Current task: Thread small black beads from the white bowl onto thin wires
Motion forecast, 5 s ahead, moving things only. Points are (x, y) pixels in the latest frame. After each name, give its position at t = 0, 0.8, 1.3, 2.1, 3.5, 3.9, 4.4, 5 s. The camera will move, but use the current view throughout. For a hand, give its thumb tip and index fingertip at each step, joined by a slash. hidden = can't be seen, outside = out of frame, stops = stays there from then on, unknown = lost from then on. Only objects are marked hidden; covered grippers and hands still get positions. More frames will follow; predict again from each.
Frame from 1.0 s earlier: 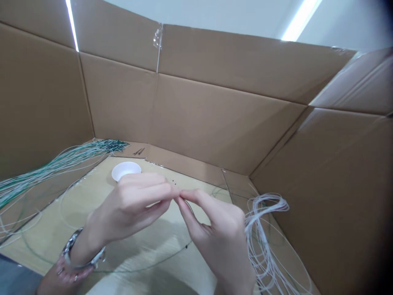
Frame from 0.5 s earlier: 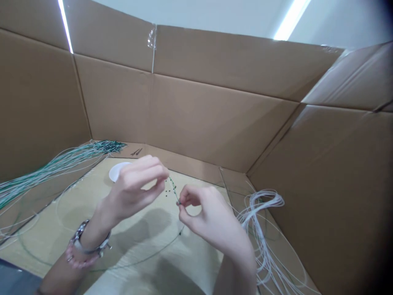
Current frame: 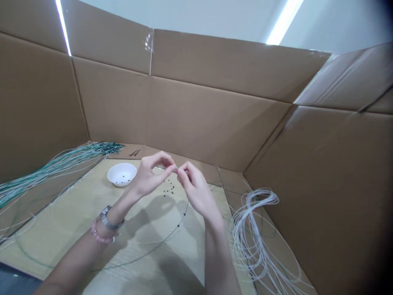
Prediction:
thin green wire: (135, 260) (146, 254) (142, 254) (144, 256) (142, 250) (142, 251) (141, 247) (140, 247)
small black bead: (185, 215) (193, 213) (191, 215) hidden hidden hidden hidden hidden
small black bead: hidden hidden (179, 176) (181, 184) (177, 196) (177, 193) (176, 190) (176, 189)
right hand: (178, 167)/(179, 176) (196, 165)/(196, 171) (194, 167)/(193, 171) (184, 191)/(183, 194) (182, 199)/(177, 204) (183, 195)/(175, 200) stops

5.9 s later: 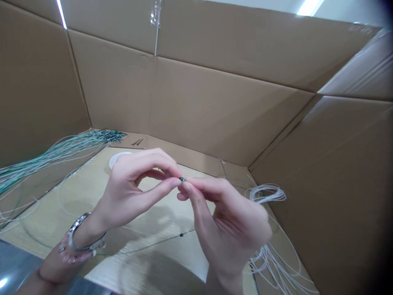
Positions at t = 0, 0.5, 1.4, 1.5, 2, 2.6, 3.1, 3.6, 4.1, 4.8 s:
thin green wire: (138, 250) (137, 248) (139, 250) (139, 251) (137, 249) (137, 248) (140, 248) (145, 238) (150, 243) (147, 252)
small black bead: (182, 179) (181, 178) (180, 181) (181, 181) (181, 179) (181, 178) (184, 214) hidden hidden hidden
left hand: (181, 179)/(182, 182) (178, 178)/(182, 180) (177, 179)/(180, 181) (176, 179)/(178, 182) (176, 172)/(180, 174) (174, 162)/(173, 167) (182, 165)/(183, 168) (177, 177)/(174, 176) unknown
right hand: (187, 181)/(182, 186) (187, 183)/(183, 187) (185, 180)/(185, 185) (184, 182)/(190, 191) (188, 179)/(185, 181) (183, 181)/(179, 187) (183, 167)/(181, 160) (195, 156)/(193, 163) (198, 160)/(197, 164) (191, 182)/(191, 184)

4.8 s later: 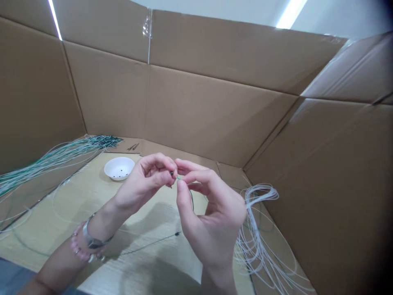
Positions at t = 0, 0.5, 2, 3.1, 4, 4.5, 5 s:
thin green wire: (135, 250) (135, 249) (131, 250) (132, 250) (132, 247) (140, 237) (140, 236)
small black bead: (173, 175) (174, 179) (175, 179) (176, 174) (187, 211) (192, 212) (191, 211)
left hand: (174, 174)/(172, 170) (177, 180)/(171, 175) (175, 177)/(174, 176) (173, 174)/(175, 177) (176, 160)/(175, 163) unknown
right hand: (180, 182)/(178, 184) (179, 183)/(174, 185) (180, 184)/(175, 187) (178, 177)/(174, 175) (177, 161)/(176, 170) (192, 161)/(193, 166) (192, 161)/(190, 165)

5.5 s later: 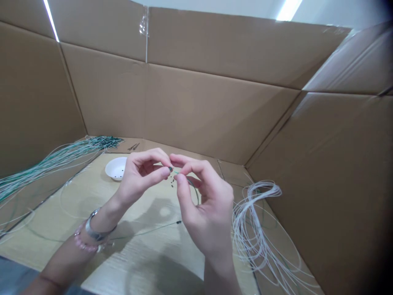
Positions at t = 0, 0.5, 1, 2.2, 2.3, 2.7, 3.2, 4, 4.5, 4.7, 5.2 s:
thin green wire: (135, 235) (134, 233) (133, 235) (130, 237) (130, 237) (131, 236) (128, 237) (119, 235) stops
small black bead: (171, 169) (171, 174) (171, 165) (163, 165) (162, 163) (162, 162) (170, 177) (166, 176) (140, 151) hidden hidden
left hand: (172, 170)/(172, 171) (172, 174)/(174, 174) (175, 165)/(171, 169) (166, 165)/(166, 169) (165, 163)/(166, 166) (163, 160)/(164, 165) (167, 174)/(170, 175) (162, 174)/(164, 177) (136, 153)/(136, 153) (118, 149)/(117, 150) (127, 164)/(124, 162)
right hand: (177, 176)/(177, 177) (183, 183)/(183, 183) (184, 190)/(184, 184) (189, 190)/(186, 188) (188, 189)/(185, 188) (184, 192)/(185, 188) (195, 178)/(194, 174) (194, 183)/(198, 177) (194, 178)/(197, 171) (201, 169)/(201, 167) (198, 171)/(199, 169)

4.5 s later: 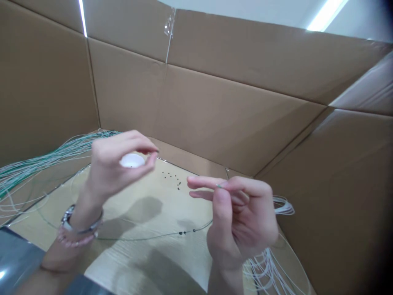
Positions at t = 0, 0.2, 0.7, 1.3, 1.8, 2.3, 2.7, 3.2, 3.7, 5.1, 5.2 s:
thin green wire: (138, 239) (137, 240) (138, 241) (138, 241) (138, 242) (141, 244) (144, 246) stops
small black bead: hidden hidden hidden hidden hidden (177, 161) (184, 174) (187, 178) (189, 179) stops
left hand: (154, 155)/(154, 156) (130, 146)/(130, 148) (135, 161)/(133, 159) (138, 172)/(136, 170) (143, 160)/(141, 160) (180, 160)/(178, 158) (186, 174)/(186, 170) (188, 179)/(187, 174) (194, 180)/(188, 178) (193, 185)/(190, 180) (193, 183)/(190, 178)
right hand: (215, 190)/(221, 185) (222, 182)/(226, 181) (219, 183)/(222, 182) (218, 183)/(222, 182) (215, 183)/(220, 181) (198, 182)/(199, 181) (193, 185)/(194, 187) (192, 184)/(192, 186) (192, 186)/(192, 188) stops

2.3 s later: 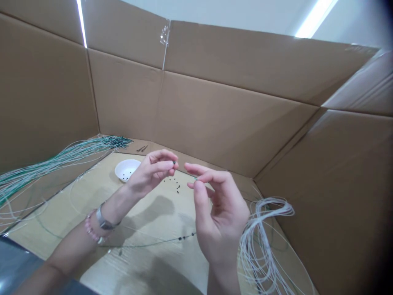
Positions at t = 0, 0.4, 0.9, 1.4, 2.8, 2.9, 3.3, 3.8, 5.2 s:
small black bead: (174, 164) (180, 176) (183, 179) (184, 181) (185, 184) (184, 183) (182, 184) (179, 178) (186, 187)
left hand: (177, 163)/(175, 161) (182, 176)/(181, 172) (184, 181)/(182, 176) (189, 181)/(183, 180) (189, 186)/(185, 181) (189, 185)/(186, 180) (186, 185)/(186, 182) (183, 183)/(180, 177) (185, 184)/(184, 184)
right hand: (194, 183)/(195, 183) (189, 187)/(189, 188) (188, 185)/(188, 187) (188, 187)/(188, 189) (189, 186)/(188, 191) (187, 185)/(185, 190) (186, 184)/(184, 188) (186, 186)/(185, 187) (189, 198)/(193, 194)

